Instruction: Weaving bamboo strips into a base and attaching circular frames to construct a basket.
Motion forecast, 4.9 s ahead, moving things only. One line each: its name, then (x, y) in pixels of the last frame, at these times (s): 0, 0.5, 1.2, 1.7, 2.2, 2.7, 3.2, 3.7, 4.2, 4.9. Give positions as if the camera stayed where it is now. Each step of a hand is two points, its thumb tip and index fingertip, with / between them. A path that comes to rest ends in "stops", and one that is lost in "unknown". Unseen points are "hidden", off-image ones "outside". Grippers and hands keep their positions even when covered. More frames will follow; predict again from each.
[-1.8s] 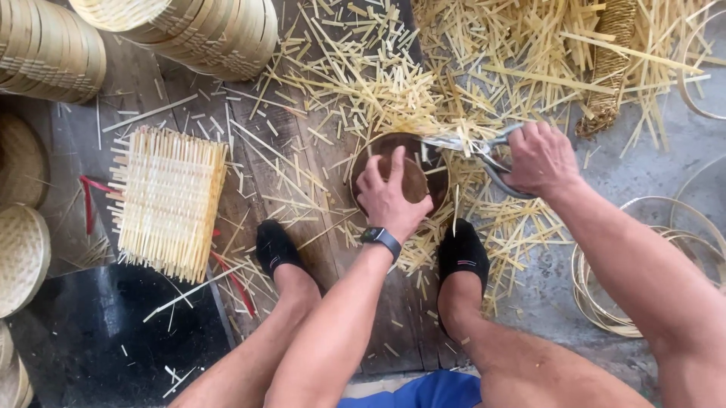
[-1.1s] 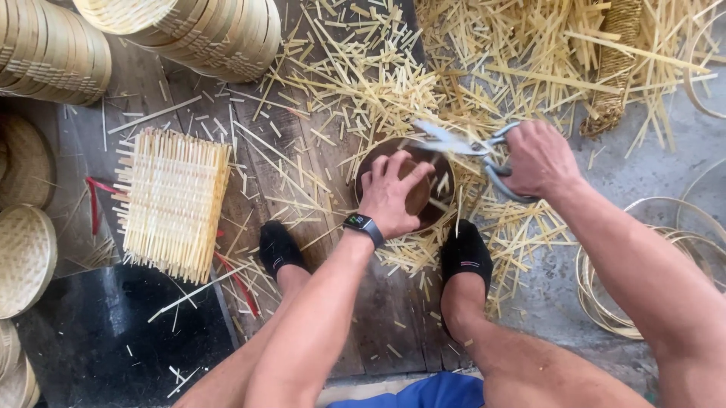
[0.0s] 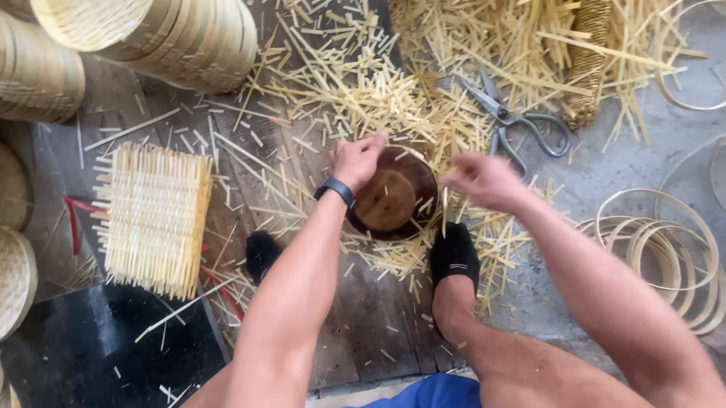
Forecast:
round dark wooden mold: (391, 194) (391, 194) (393, 197) (390, 195) (380, 202) (430, 196) (479, 177) (412, 211) (410, 210) (376, 201)
round woven bamboo basket: (391, 190) (402, 194) (396, 195) (394, 192) (378, 179) (358, 188) (342, 175) (84, 35) (82, 32) hidden
left hand: (384, 138)/(379, 143) (412, 149)/(405, 146) (359, 184)/(351, 180) (375, 217)/(377, 215) (353, 200)/(360, 176) (314, 160)/(329, 163) (381, 208)/(376, 185) (113, 34)/(136, 10) (127, 42)/(135, 30) (206, 240)/(175, 230)
right hand: (452, 175)/(465, 174) (435, 174)/(441, 177) (441, 192)/(444, 194) (433, 209)/(432, 211) (372, 226)/(412, 155) (461, 195)/(460, 142) (508, 176)/(515, 133) (453, 200)/(443, 170) (455, 194)/(443, 170) (430, 196)/(426, 185)

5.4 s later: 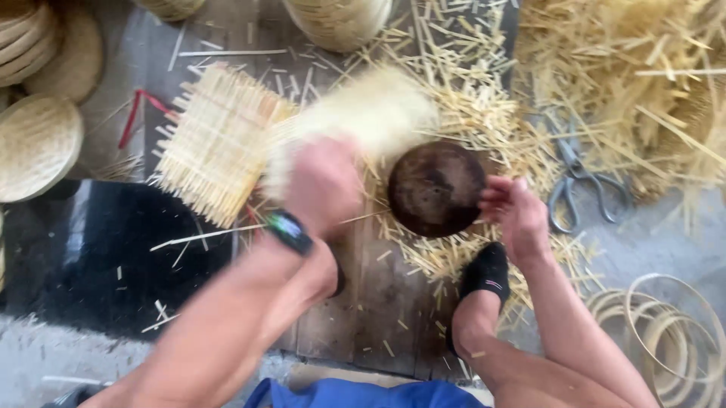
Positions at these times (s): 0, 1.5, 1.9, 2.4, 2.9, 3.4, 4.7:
woven bamboo mat: (349, 127) (436, 185) stops
thin bamboo hoop: hidden outside (689, 195) (522, 257) (499, 284) (515, 186) (444, 174)
left hand: (345, 166)/(348, 160) (385, 141)/(345, 113) (610, 220)/(623, 194) (495, 199)/(507, 209) (488, 133)/(478, 216) (462, 132)/(477, 149) (394, 149)/(391, 149)
right hand: (517, 184)/(494, 181) (713, 224)/outside (722, 196)/outside (535, 209)/(561, 187) (496, 217)/(509, 221) (591, 179)/(585, 168) (495, 177)/(502, 167)

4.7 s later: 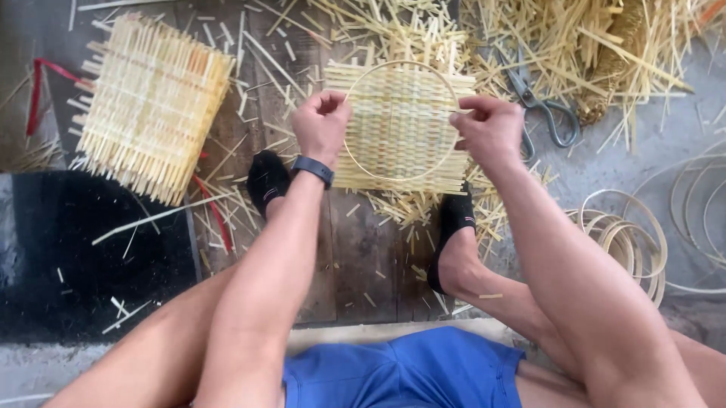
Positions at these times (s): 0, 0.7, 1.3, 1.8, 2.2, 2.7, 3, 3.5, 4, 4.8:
large metal scissors: (531, 102) (531, 102) (531, 102) (531, 102) (531, 102) (531, 102) (531, 102) (531, 102) (517, 108) (504, 129)
woven bamboo mat: (397, 127) (397, 127) (397, 127) (397, 127) (416, 111) (402, 128) (397, 128) (427, 96) (415, 114) (421, 116)
thin bamboo hoop: (400, 120) (400, 135) (398, 137) (398, 145) (410, 121) (401, 134) (396, 133) (422, 91) hidden hidden
left hand: (345, 99)/(342, 99) (351, 131)/(346, 120) (348, 132)/(343, 124) (353, 126)/(346, 120) (397, 74)/(395, 72) (392, 74)/(396, 77) (391, 79)/(385, 92) (412, 93)/(408, 73) (412, 146)/(401, 94) (437, 151)/(407, 89)
right hand: (451, 117)/(456, 106) (455, 125)/(458, 122) (448, 128)/(452, 123) (439, 134)/(448, 117) (369, 177)/(370, 129) (411, 88)/(405, 75) (411, 75)/(406, 80) (597, 131)/(599, 140) (497, 152)/(539, 121) (492, 147)/(514, 146)

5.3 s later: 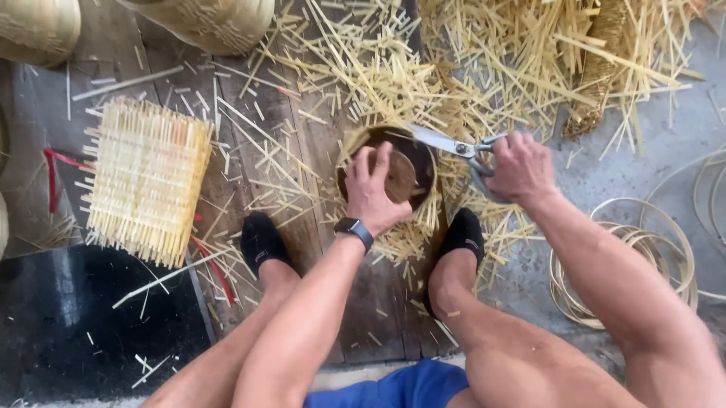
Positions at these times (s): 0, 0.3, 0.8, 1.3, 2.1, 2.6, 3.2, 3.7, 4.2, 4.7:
large metal scissors: (468, 153) (473, 151) (465, 151) (463, 146) (447, 156) (465, 154) (462, 146) (460, 153) (521, 121) (521, 121)
round dark wooden mold: (390, 170) (391, 172) (391, 173) (399, 177) (387, 181) (386, 175) (396, 174) (395, 181) (399, 188) (399, 188)
woven bamboo mat: (388, 169) (389, 172) (392, 171) (399, 176) (388, 179) (387, 173) (397, 172) (396, 179) stops
left hand: (409, 200)/(388, 142) (391, 211)/(404, 152) (416, 192)/(377, 139) (406, 210)/(411, 150) (410, 202)/(397, 145) (420, 194)/(399, 139) (417, 202)/(402, 142) (399, 220)/(420, 161) (400, 130)/(395, 126) (405, 134)/(397, 134)
right hand: (478, 163)/(502, 152) (487, 162)/(508, 153) (476, 160)/(500, 145) (480, 158)/(501, 145) (460, 165)/(487, 153) (483, 161)/(503, 157) (470, 162)/(498, 141) (472, 166)/(496, 148) (484, 158)/(498, 140) (441, 173)/(445, 176)

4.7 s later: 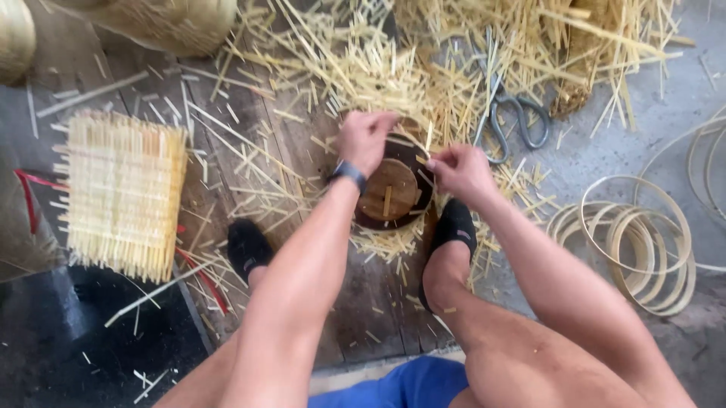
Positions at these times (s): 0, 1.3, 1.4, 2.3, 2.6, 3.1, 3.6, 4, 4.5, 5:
round dark wooden mold: (388, 185) (389, 179) (412, 183) (484, 161) (480, 164) (481, 166) (457, 169) (405, 173) (374, 178) (373, 173)
woven bamboo mat: (388, 179) (384, 175) (402, 165) (345, 167) (326, 52) outside outside outside hidden hidden
woven bamboo mat: (123, 195) (123, 195) (123, 195) (123, 195) (123, 195) (123, 195) (123, 195) (123, 195) (113, 211) (60, 227)
left hand: (391, 127)/(384, 128) (361, 196)/(360, 181) (375, 192)/(374, 165) (385, 204)/(380, 182) (312, 133)/(322, 113) outside outside (293, 119)/(292, 112) (218, 193)/(181, 171) (129, 197)/(132, 191)
right hand: (431, 165)/(435, 168) (425, 197)/(442, 171) (404, 205)/(441, 148) (506, 161)/(494, 144) (501, 164)/(495, 145) (500, 166)/(498, 147) (475, 169)/(476, 148) (447, 163)/(422, 154) (418, 179)/(409, 190) (438, 159)/(433, 159)

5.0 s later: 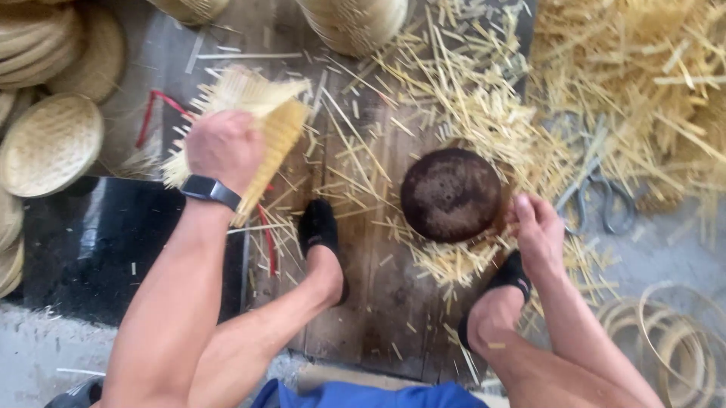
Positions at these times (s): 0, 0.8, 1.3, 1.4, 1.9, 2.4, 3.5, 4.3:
woven bamboo mat: (240, 130) (471, 191) (457, 190) stops
thin bamboo hoop: (686, 334) (686, 334) (686, 334) (686, 334) (705, 333) (665, 256) (489, 167) (469, 188)
left hand: (257, 134)/(260, 130) (411, 192)/(405, 182) (376, 182)/(343, 157) (371, 179)/(337, 154) (352, 167)/(321, 143) (558, 198)/(565, 173) (405, 135)/(440, 157) (408, 133)/(417, 156)
right hand: (523, 202)/(512, 201) (501, 213)/(511, 203) (723, 223)/outside (711, 228)/outside (670, 329)/(697, 327) outside/(717, 293) (572, 153)/(547, 143) (570, 165)/(547, 197)

